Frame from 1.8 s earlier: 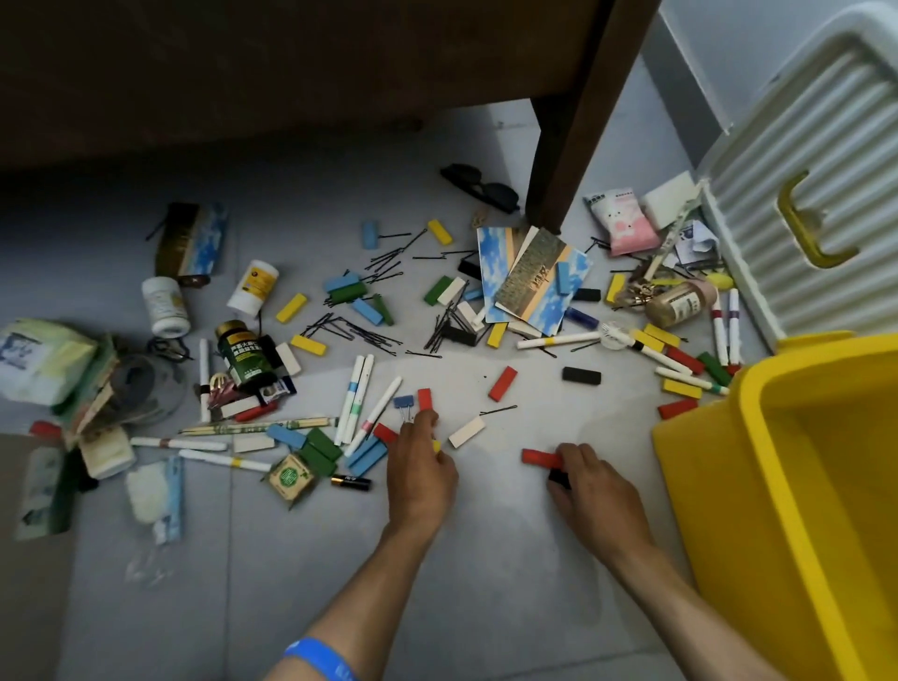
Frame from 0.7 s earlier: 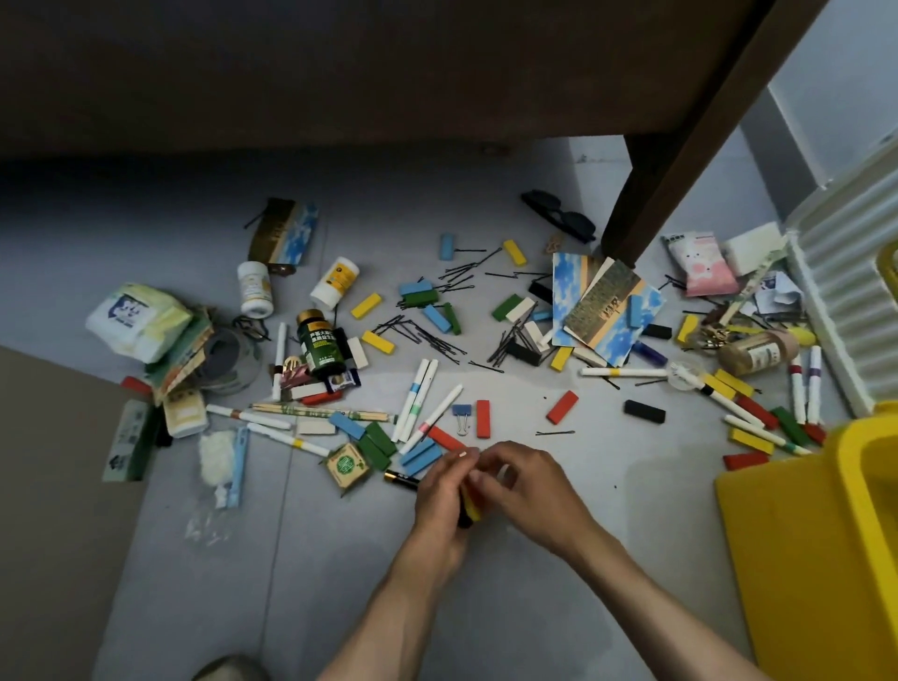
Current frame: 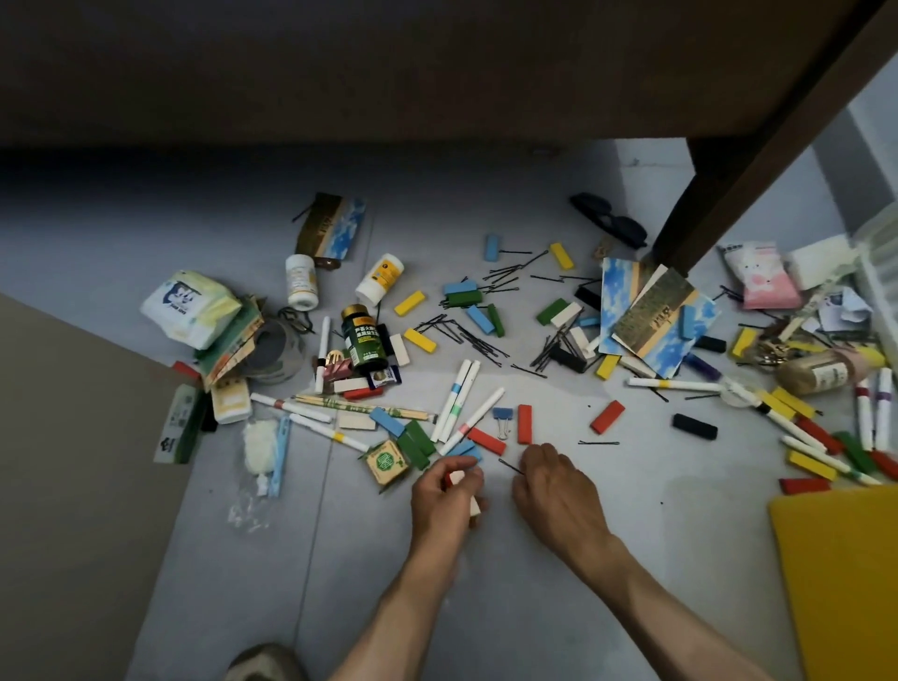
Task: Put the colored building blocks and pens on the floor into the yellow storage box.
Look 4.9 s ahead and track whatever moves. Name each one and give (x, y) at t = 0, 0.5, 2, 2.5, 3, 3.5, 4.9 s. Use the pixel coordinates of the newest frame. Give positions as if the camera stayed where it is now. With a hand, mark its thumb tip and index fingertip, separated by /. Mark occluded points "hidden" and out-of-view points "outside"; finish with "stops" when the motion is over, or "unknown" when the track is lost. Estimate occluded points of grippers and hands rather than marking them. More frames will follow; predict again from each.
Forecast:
white block: (464, 491) (485, 494) (443, 467) (422, 471) (430, 473) (440, 476) hidden
red block: (525, 424) (525, 424) (525, 424) (487, 412) hidden hidden hidden
blue binder clip: (502, 416) (502, 416) (502, 416) (459, 408) (474, 430) (512, 446) hidden
blue block: (470, 456) (470, 456) (470, 456) (448, 459) (466, 466) (484, 474) hidden
white marker with pink band: (471, 421) (471, 421) (471, 421) (443, 411) stops
left hand: (476, 469)/(475, 458) (500, 453)/(503, 460) (443, 419)/(446, 437) (423, 425)/(426, 439) (430, 427)/(434, 438) (441, 428)/(442, 439) outside
right hand: (517, 469)/(523, 457) (492, 477)/(504, 484) (491, 420)/(528, 385) (436, 457)/(450, 404) (471, 437)/(487, 428) (497, 456)/(495, 443) outside

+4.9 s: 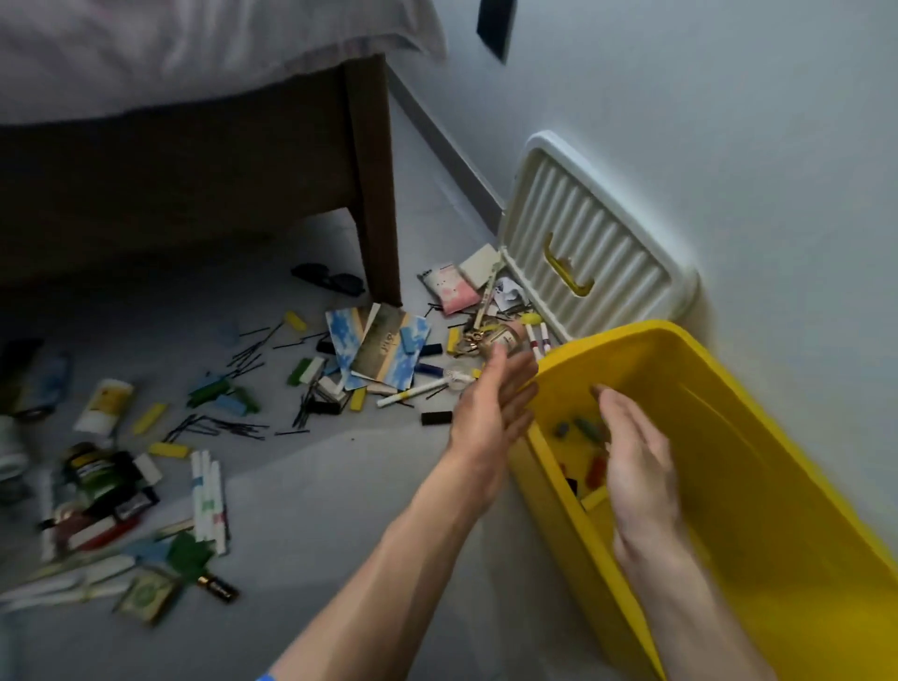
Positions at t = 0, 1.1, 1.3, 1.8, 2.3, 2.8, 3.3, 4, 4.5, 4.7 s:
white marker with green band: (208, 496) (202, 469) (106, 520) (144, 559) (86, 577) (27, 595) (99, 556) (19, 566) (116, 490) (258, 394)
white marker with blue band: (198, 496) (187, 470) (90, 523) (128, 566) (51, 644) (8, 612) (80, 562) outside (96, 500) (245, 405)
small green and tan box: (147, 595) (147, 595) (153, 590) (166, 577) (77, 609) hidden hidden hidden (171, 523) (302, 454)
green block: (194, 549) (194, 549) (194, 549) (194, 549) (192, 565) (149, 544) hidden hidden (239, 461) (349, 407)
blue block: (150, 550) (150, 550) (150, 550) (150, 550) (150, 550) (121, 553) (152, 548) (193, 499) (228, 459) (336, 395)
wrapped chopsticks: (114, 547) (114, 547) (114, 547) (114, 547) (114, 547) (114, 547) (137, 550) (133, 570) (229, 464) (337, 405)
white marker with yellow band: (67, 595) (67, 595) (67, 595) (67, 595) (67, 595) (67, 595) (100, 585) (28, 539) (152, 484) (285, 396)
white marker: (63, 579) (63, 579) (63, 579) (63, 579) (63, 579) (63, 579) (41, 611) hidden hidden hidden
left hand: (491, 346)/(527, 353) (203, 479)/(195, 482) (128, 529)/(135, 519) (177, 561)/(136, 579) (54, 592)/(102, 579) (57, 587)/(54, 600) (92, 589)/(59, 579) (63, 571)/(52, 577) (174, 477)/(179, 470) (314, 408)/(316, 399)
right hand: (600, 388)/(591, 373) (251, 546)/(242, 540) (200, 584)/(198, 552) (211, 542)/(209, 530) (172, 574)/(191, 555) (121, 535)/(115, 544) (163, 542)/(162, 531) (144, 566)/(140, 560) (213, 468)/(220, 486) (322, 403)/(306, 404)

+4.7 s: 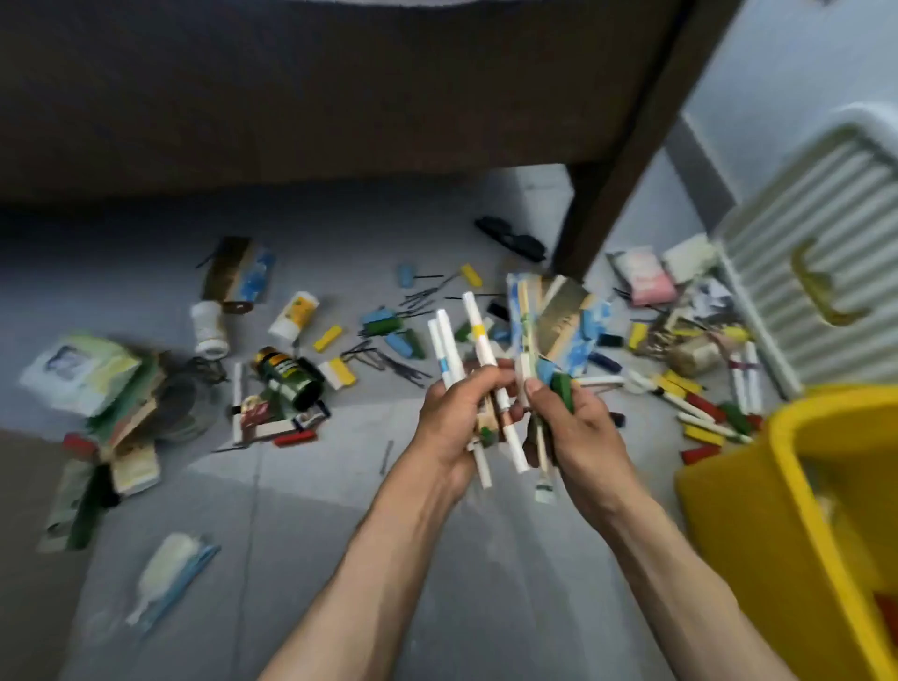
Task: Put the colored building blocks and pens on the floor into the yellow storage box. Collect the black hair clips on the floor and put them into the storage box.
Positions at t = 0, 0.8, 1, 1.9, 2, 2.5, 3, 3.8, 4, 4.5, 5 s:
wrapped chopsticks: (533, 382) (890, 462) hidden hidden hidden hidden hidden hidden hidden hidden hidden
bunch of black hair clips: (398, 366) (398, 366) (398, 366) (398, 366) (398, 366) (398, 366) (398, 366) (347, 419) (347, 418) (335, 423) (330, 435)
left hand: (511, 379)/(517, 371) outside/(894, 399) (741, 349)/(768, 344) (367, 435)/(358, 426) (383, 452)/(376, 449) (385, 445)/(380, 447) (382, 422)/(381, 403) (318, 388)/(345, 392) (321, 386)/(343, 389) (314, 393)/(336, 390) (323, 400)/(335, 399)
right hand: (527, 377)/(510, 375) outside (817, 401)/(804, 350) (393, 436)/(385, 403) (414, 425)/(407, 403) (453, 408)/(457, 402) (443, 401)/(448, 402) (400, 366)/(398, 368) (388, 360)/(391, 363) (348, 377)/(347, 345) (378, 377)/(371, 376)

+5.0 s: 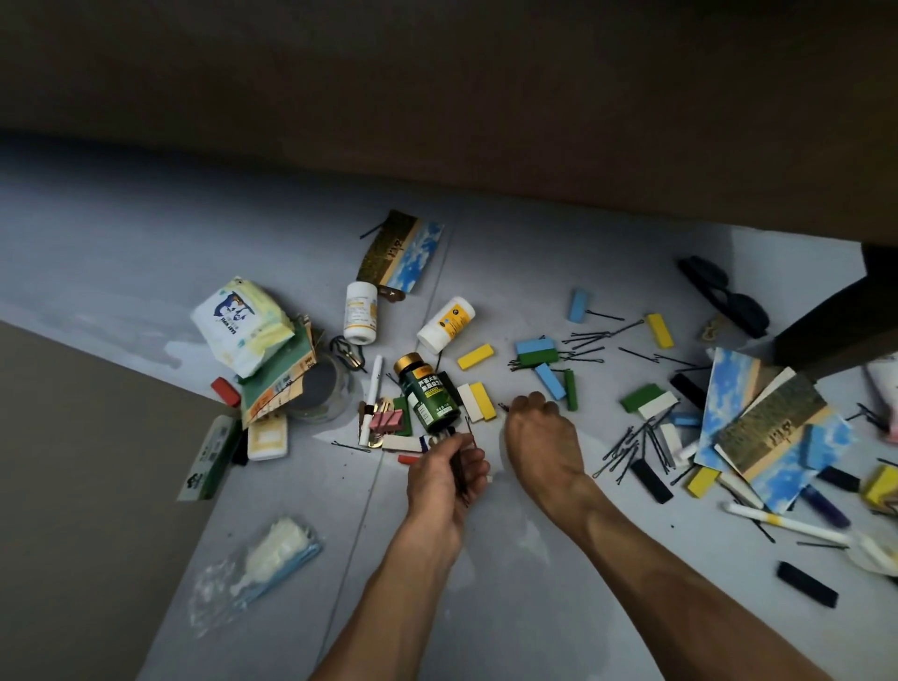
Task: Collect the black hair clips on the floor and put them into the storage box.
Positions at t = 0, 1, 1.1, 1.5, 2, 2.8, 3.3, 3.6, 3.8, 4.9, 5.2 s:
bunch of black hair clips: (459, 472) (447, 483) (460, 474) (470, 479) (464, 487) (478, 480) (472, 496) (475, 487) (495, 481) (534, 476) (537, 484)
left hand: (467, 439)/(480, 442) (438, 441)/(460, 448) (453, 437)/(475, 444) (466, 442)/(486, 448) (463, 451)/(480, 455) (464, 436)/(488, 445) (474, 471)/(477, 469) (463, 452)/(476, 461) (485, 438)/(502, 452) (541, 454)/(551, 449) (554, 460)/(562, 456)
right hand: (528, 427)/(520, 421) (474, 456)/(476, 463) (498, 457)/(495, 454) (529, 447)/(527, 444) (525, 426)/(529, 433) (533, 477)/(538, 486) (525, 457)/(534, 464) (541, 460)/(545, 453) (533, 462)/(533, 469) (583, 496)/(591, 499) (591, 486)/(594, 491)

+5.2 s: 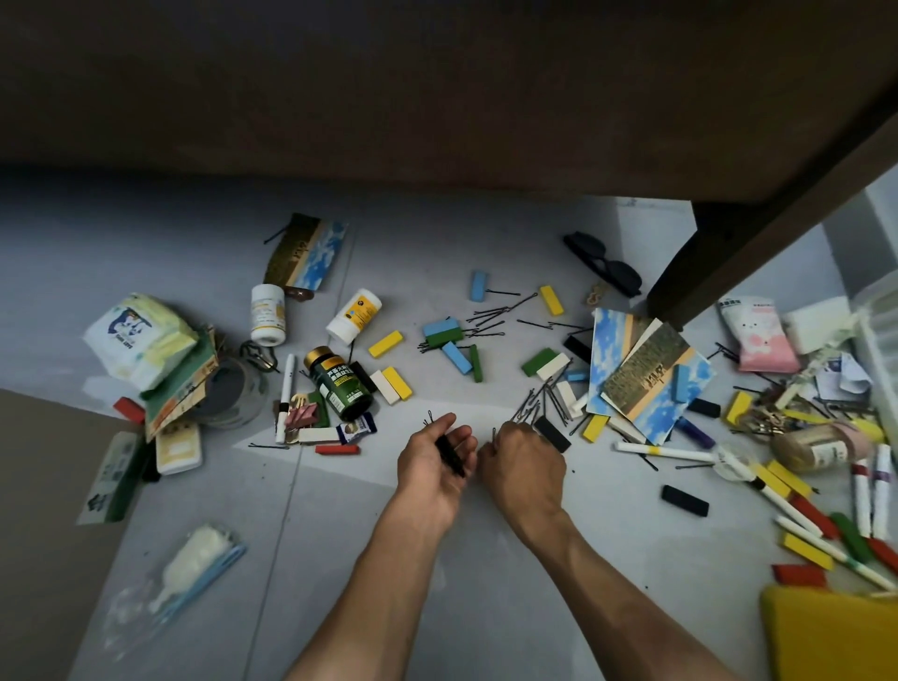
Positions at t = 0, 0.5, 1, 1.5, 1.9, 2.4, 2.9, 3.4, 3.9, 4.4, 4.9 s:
bunch of black hair clips: (449, 452) (460, 458) (454, 455) (467, 457) (467, 447) (462, 453) (461, 469) (459, 488) (455, 499) hidden hidden
blue sky postcard: (613, 348) (613, 348) (589, 353) (596, 355) (599, 335) stops
yellow block: (595, 427) (595, 427) (574, 423) (555, 420) (529, 427) (493, 436) (456, 446) (444, 471) (435, 477) (433, 481) (415, 499)
white block: (568, 399) (568, 399) hidden hidden hidden hidden (471, 448) (455, 462) (447, 471) (441, 477) (424, 496)
black block: (553, 434) (550, 437) (547, 440) (544, 443) hidden hidden hidden hidden (560, 455) stops
white marker with orange band: hidden hidden hidden (550, 387) (543, 377) (528, 386) stops
left hand: (458, 425)/(464, 421) (467, 417)/(480, 421) (460, 425)/(468, 421) (478, 425)/(480, 424) (476, 417)/(481, 414) (470, 421)/(476, 418) (459, 413)/(479, 419) (443, 424)/(459, 435) (447, 441)/(456, 442) (453, 438)/(454, 444) (431, 464)/(437, 466)
right hand: (498, 446)/(503, 451) (482, 435)/(485, 446) (494, 414)/(531, 387) (525, 425)/(566, 411) (507, 385)/(570, 373) (516, 420)/(524, 396) (534, 425)/(541, 429) (524, 424)/(527, 430) (500, 473)/(505, 484) (471, 471)/(473, 481) (500, 528)/(502, 528)

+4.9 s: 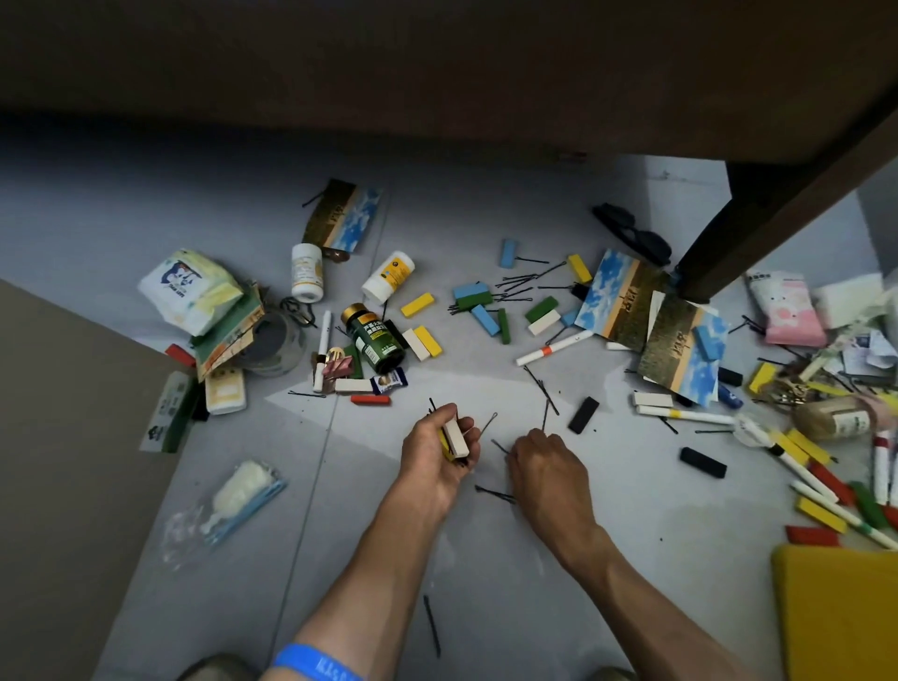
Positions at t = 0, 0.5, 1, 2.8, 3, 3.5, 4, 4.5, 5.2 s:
yellow block: (445, 445) (399, 466) hidden outside hidden hidden hidden hidden hidden
white block: (456, 438) (399, 465) (390, 469) hidden hidden hidden hidden hidden hidden
small bunch of black hair clips: (494, 493) (494, 493) (494, 493) (494, 493) (494, 493) (494, 493) (521, 487) (539, 414) (494, 425)
black hair clip: (487, 424) (487, 424) (487, 424) (487, 424) (487, 424) (487, 424) (490, 422) (510, 415) hidden
left hand: (461, 413)/(466, 416) (411, 432)/(418, 436) (406, 433)/(412, 438) outside outside (469, 431)/(474, 424) (482, 426)/(479, 423) (503, 429)/(500, 410) (485, 399)/(509, 407)
right hand: (523, 478)/(525, 477) (430, 624)/(446, 620) (460, 605)/(461, 606) (818, 562)/(781, 540) (766, 512)/(709, 491) (519, 478)/(519, 456) (537, 507)/(542, 505) (544, 434)/(535, 437) (550, 396)/(546, 395)

